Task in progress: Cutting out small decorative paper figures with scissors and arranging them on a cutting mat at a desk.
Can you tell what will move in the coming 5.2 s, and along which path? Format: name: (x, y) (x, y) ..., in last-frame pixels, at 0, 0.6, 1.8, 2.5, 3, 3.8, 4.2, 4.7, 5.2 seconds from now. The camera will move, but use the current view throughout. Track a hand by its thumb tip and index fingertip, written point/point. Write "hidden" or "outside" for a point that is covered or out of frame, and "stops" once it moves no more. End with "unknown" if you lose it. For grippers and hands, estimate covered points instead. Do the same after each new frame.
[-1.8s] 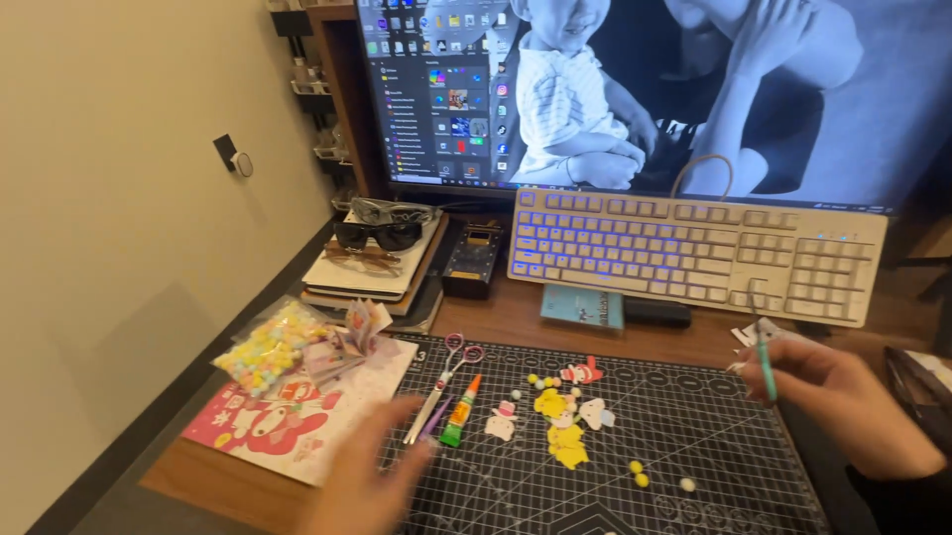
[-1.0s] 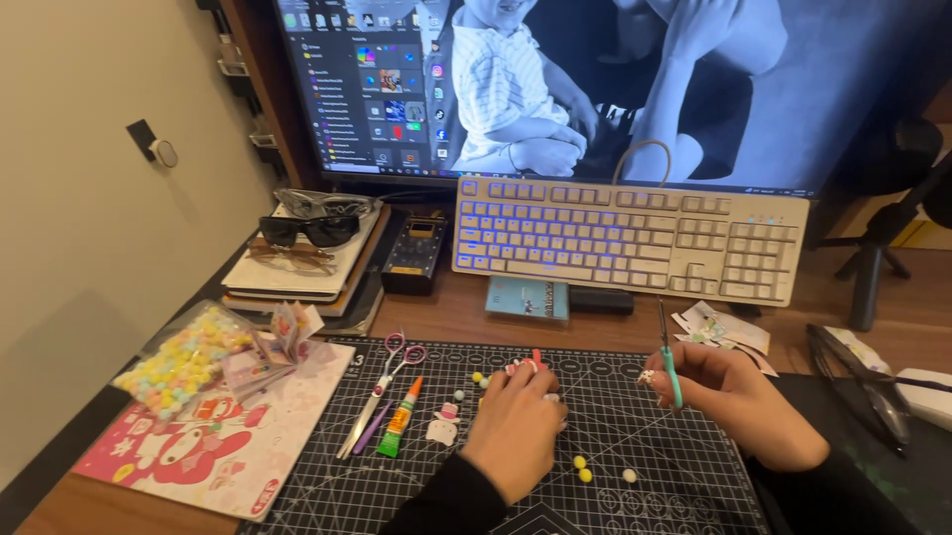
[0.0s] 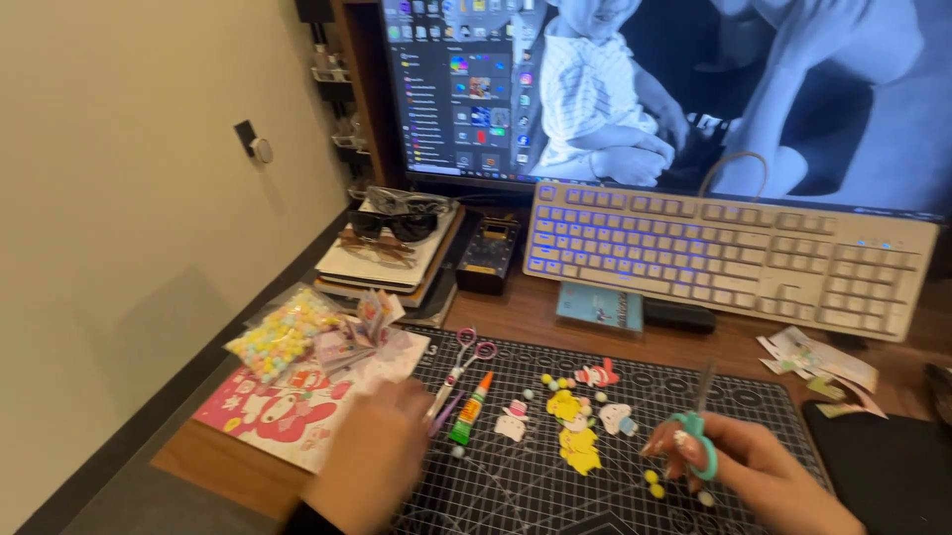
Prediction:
teal-handled scissors: (693, 427) (713, 409) (713, 369) (705, 376) (728, 390) (717, 368) (709, 374) (704, 379) (723, 382)
folded strip of cartoon picture cards: (361, 330) (374, 310) (669, 378) (666, 370) (696, 366) (685, 355) (676, 358) (672, 353) (692, 352)
pink Hello Kitty paper card: hidden hidden hidden hidden (666, 405) (649, 405) (641, 405) (633, 405) (664, 425)
left hand: (425, 425)/(428, 411) (375, 340)/(376, 290) (664, 404)/(649, 333) (656, 383)/(667, 354) (662, 393)/(661, 349) (666, 384)/(649, 346) (645, 367)/(646, 382) (650, 370)/(642, 387) (659, 385)/(650, 406)
right hand: (676, 428)/(647, 444) (699, 419)/(670, 423) (690, 374)/(675, 366) (689, 374)/(669, 376) (714, 370)/(684, 361) (706, 366)/(675, 363) (688, 376)/(673, 366) (683, 396)/(672, 370) (694, 385)/(694, 361)

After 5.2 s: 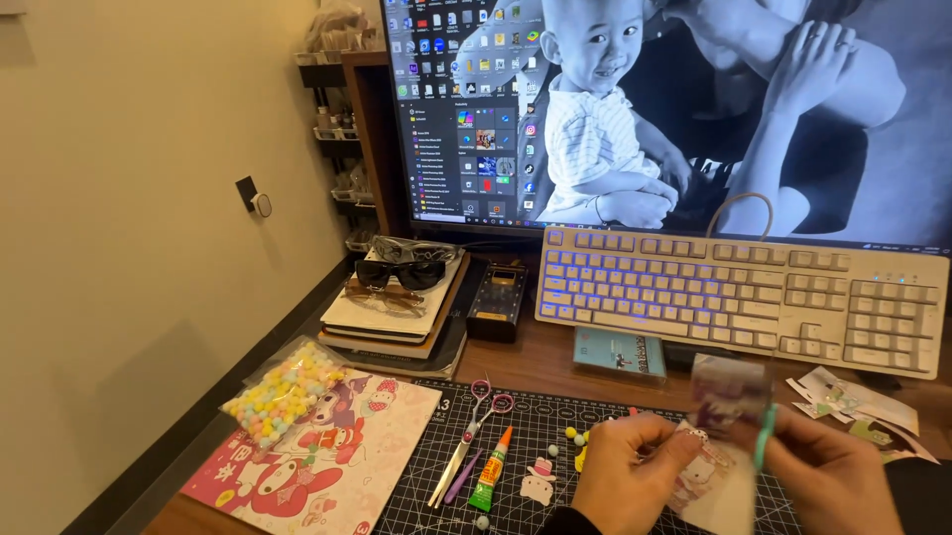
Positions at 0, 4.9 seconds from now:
teal-handled scissors: (765, 431) (732, 451)
folded strip of cartoon picture cards: (729, 398) (855, 394)
pink Hello Kitty paper card: (711, 483) (684, 367)
left hand: (700, 438)/(693, 461) (678, 373)/(685, 392)
right hand: (734, 435)/(729, 408) (729, 442)/(710, 478)

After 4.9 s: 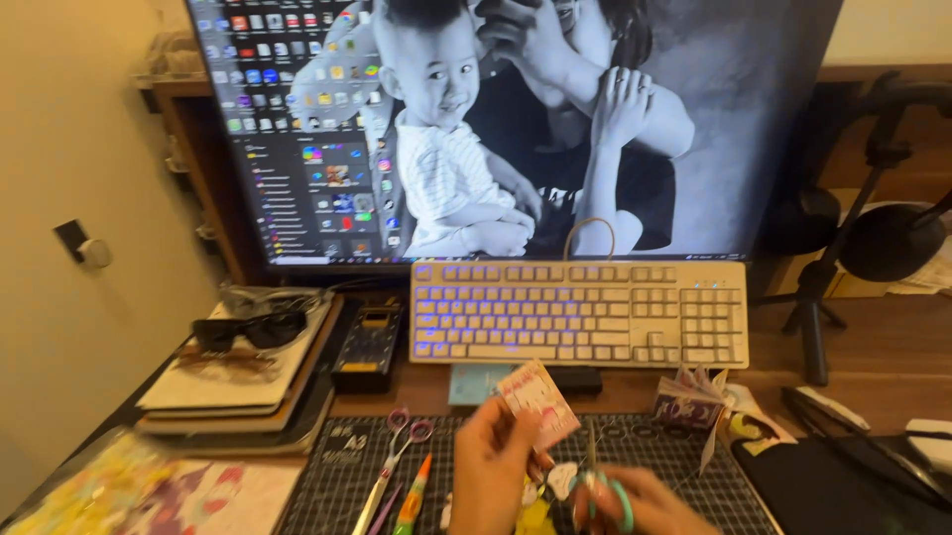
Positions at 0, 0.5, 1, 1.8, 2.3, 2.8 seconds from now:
teal-handled scissors: (592, 479) (599, 497) (611, 513) hidden hidden hidden
pink Hello Kitty paper card: (538, 404) (561, 417) (577, 432) (576, 443) stops
left hand: (534, 411)/(541, 430) (572, 430)/(580, 453) (575, 449)/(582, 480) (584, 459)/(589, 452) (586, 465)/(591, 448) (591, 472)/(592, 476)
right hand: (588, 471)/(577, 511) (608, 521)/(591, 483) (616, 531)/(595, 492) unknown

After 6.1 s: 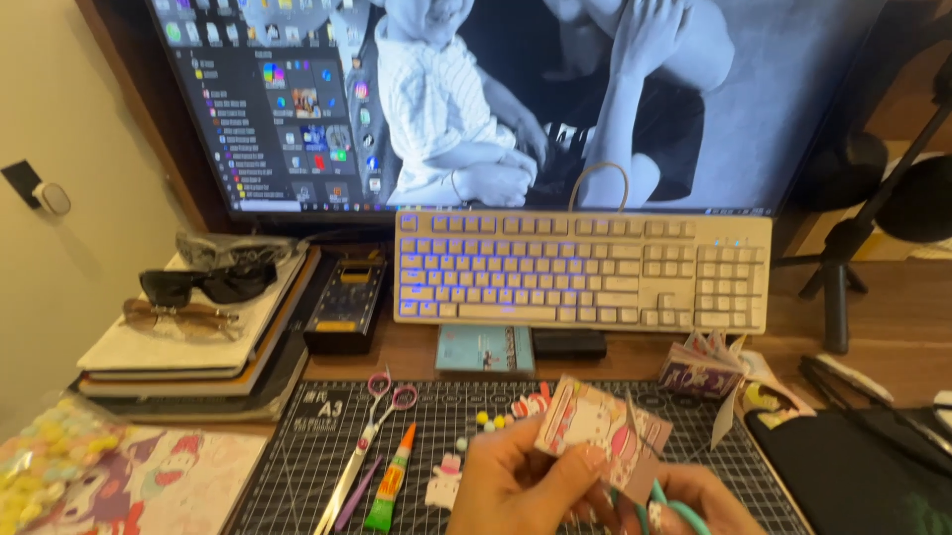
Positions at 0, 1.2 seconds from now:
left hand: (604, 449)/(614, 451) (589, 445)/(593, 442)

